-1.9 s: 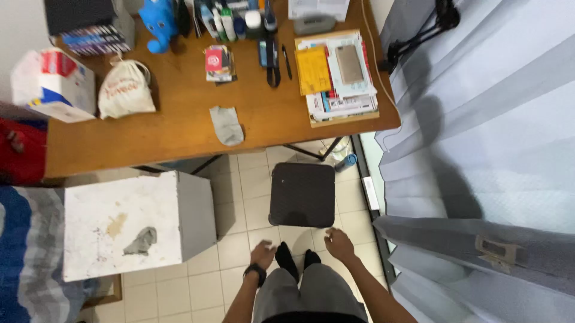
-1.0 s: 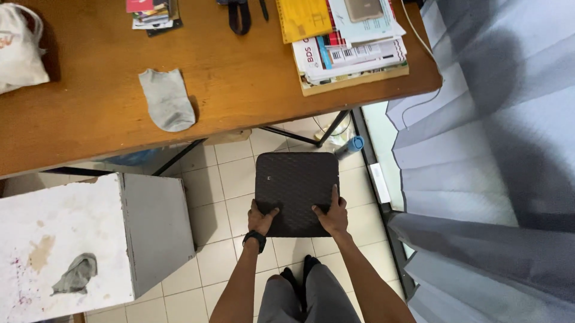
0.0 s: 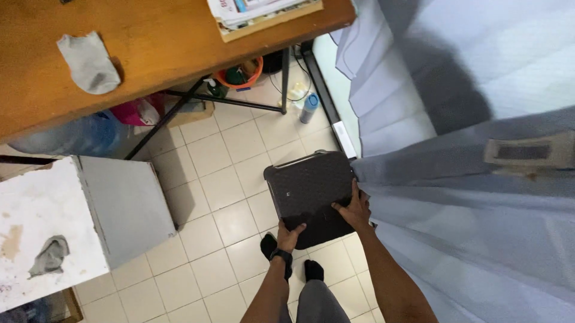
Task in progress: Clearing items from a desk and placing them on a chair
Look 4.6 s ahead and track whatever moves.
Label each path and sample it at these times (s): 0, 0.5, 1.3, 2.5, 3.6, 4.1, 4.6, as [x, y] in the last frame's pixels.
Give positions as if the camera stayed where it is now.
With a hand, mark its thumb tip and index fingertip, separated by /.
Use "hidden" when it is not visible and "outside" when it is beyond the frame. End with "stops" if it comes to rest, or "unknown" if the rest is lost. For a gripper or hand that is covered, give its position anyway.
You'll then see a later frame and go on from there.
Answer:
black square stool: [314, 199] [325, 204] [348, 189] stops
light gray sock: [89, 64] [89, 64] [89, 64] [103, 74] [147, 44] [118, 66] [118, 66]
left hand: [306, 220]/[285, 213] [321, 233]/[299, 227] [217, 242]/[204, 226] [58, 74]/[60, 74] outside outside outside
right hand: [332, 204]/[355, 178] [349, 213]/[369, 188] [266, 225]/[267, 204] [59, 44]/[80, 40] outside outside outside

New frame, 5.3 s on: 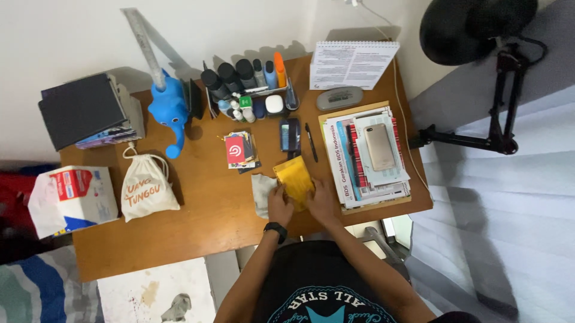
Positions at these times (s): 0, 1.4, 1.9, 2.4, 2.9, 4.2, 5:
yellow spiral notebook: [296, 181] [311, 176] [297, 180] [276, 188] [275, 192] [281, 197] [281, 197]
gold smartphone: [379, 147] [379, 139] [340, 158] [311, 180] stops
left hand: [289, 196]/[284, 184] [385, 159]/[379, 150] [323, 204]/[321, 180] [303, 206]/[299, 191] [302, 209]/[303, 188] [377, 189]/[374, 169] [375, 190]/[373, 166]
right hand: [310, 188]/[311, 176] [377, 154]/[391, 146] [351, 164]/[354, 162] [317, 184]/[321, 180] [314, 187]/[318, 181] [381, 163]/[403, 155] [399, 160]/[406, 162]

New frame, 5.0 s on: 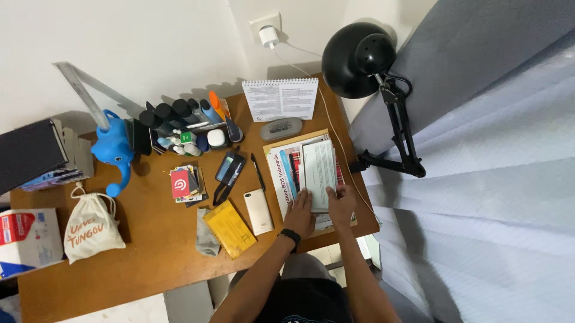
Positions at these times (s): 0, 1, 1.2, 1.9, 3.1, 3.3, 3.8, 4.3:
pale blue printed envelope: [320, 175] [290, 303] [299, 318] outside [342, 296] [342, 298] [348, 294] [348, 294]
left hand: [314, 217]/[311, 193] [264, 321]/[269, 307] outside/[276, 321] outside outside/[314, 310] outside/[309, 314] outside [297, 256]/[300, 242]
right hand: [330, 186]/[337, 188] outside outside outside outside/[356, 319] outside/[338, 313] outside/[331, 322] [319, 245]/[324, 236]

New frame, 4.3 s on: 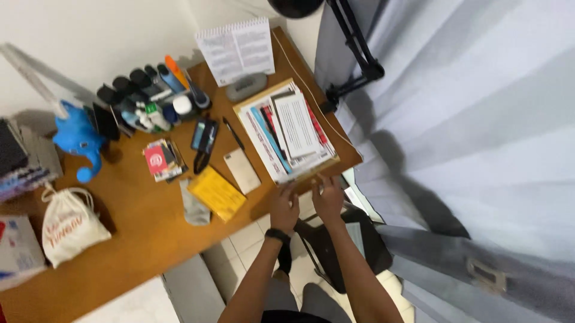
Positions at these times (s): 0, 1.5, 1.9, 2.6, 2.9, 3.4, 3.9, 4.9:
white printed envelope: [297, 125] [309, 145] [343, 230] [347, 250] [347, 245] [349, 239] stops
left hand: [295, 193]/[294, 181] [293, 245]/[288, 246] [279, 294]/[281, 293] [339, 270]/[335, 264] [339, 267]/[335, 258] [329, 291]/[325, 286] outside [240, 244]/[243, 238]
right hand: [314, 177]/[318, 172] [322, 163]/[328, 165] [360, 255]/[364, 258] [356, 271]/[360, 270] [355, 270]/[359, 266] [351, 288]/[353, 284] outside [277, 242]/[278, 239]

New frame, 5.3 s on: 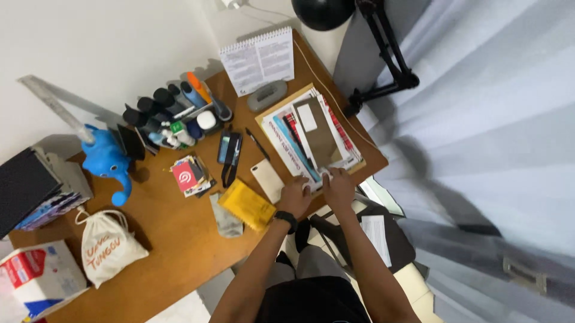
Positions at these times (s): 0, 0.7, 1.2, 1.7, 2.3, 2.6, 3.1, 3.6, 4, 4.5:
brown and white envelope: [317, 133] [314, 132] [315, 141] [323, 200] [363, 263] [367, 246] [371, 239] [374, 233] stops
left hand: [308, 185]/[308, 179] [315, 167]/[314, 148] [314, 166]/[308, 149] [318, 205]/[306, 196] [353, 274]/[345, 260] [363, 262]/[359, 251] [369, 274]/[369, 264] [355, 277]/[355, 268] [328, 225]/[328, 215] [307, 150]/[300, 144]
right hand: [325, 171]/[329, 171] [319, 153]/[341, 137] [331, 147]/[334, 148] [346, 219]/[349, 220] [379, 275]/[380, 268] [381, 254]/[382, 245] [369, 271]/[370, 252] [385, 265]/[379, 260] [356, 214]/[353, 210] [321, 145]/[330, 134]

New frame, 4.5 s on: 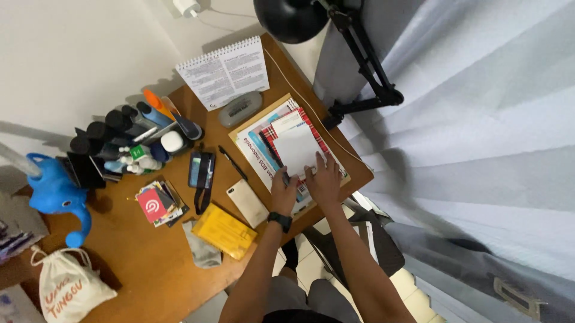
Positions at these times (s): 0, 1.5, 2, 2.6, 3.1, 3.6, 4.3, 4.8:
plain white paper: [299, 153] [343, 217] [369, 279] [362, 255] stops
left hand: [292, 176]/[285, 167] [336, 237]/[327, 226] [357, 294]/[353, 281] [359, 283]/[359, 268] [352, 305]/[351, 298] [324, 279]/[325, 268] [306, 191]/[305, 171] [303, 188]/[301, 168]
right hand: [307, 167]/[317, 154] [368, 233]/[368, 229] [390, 292]/[389, 288] [367, 281]/[366, 264] [367, 289]/[369, 280] [346, 265]/[341, 257] [314, 166]/[329, 162] [318, 167]/[323, 170]

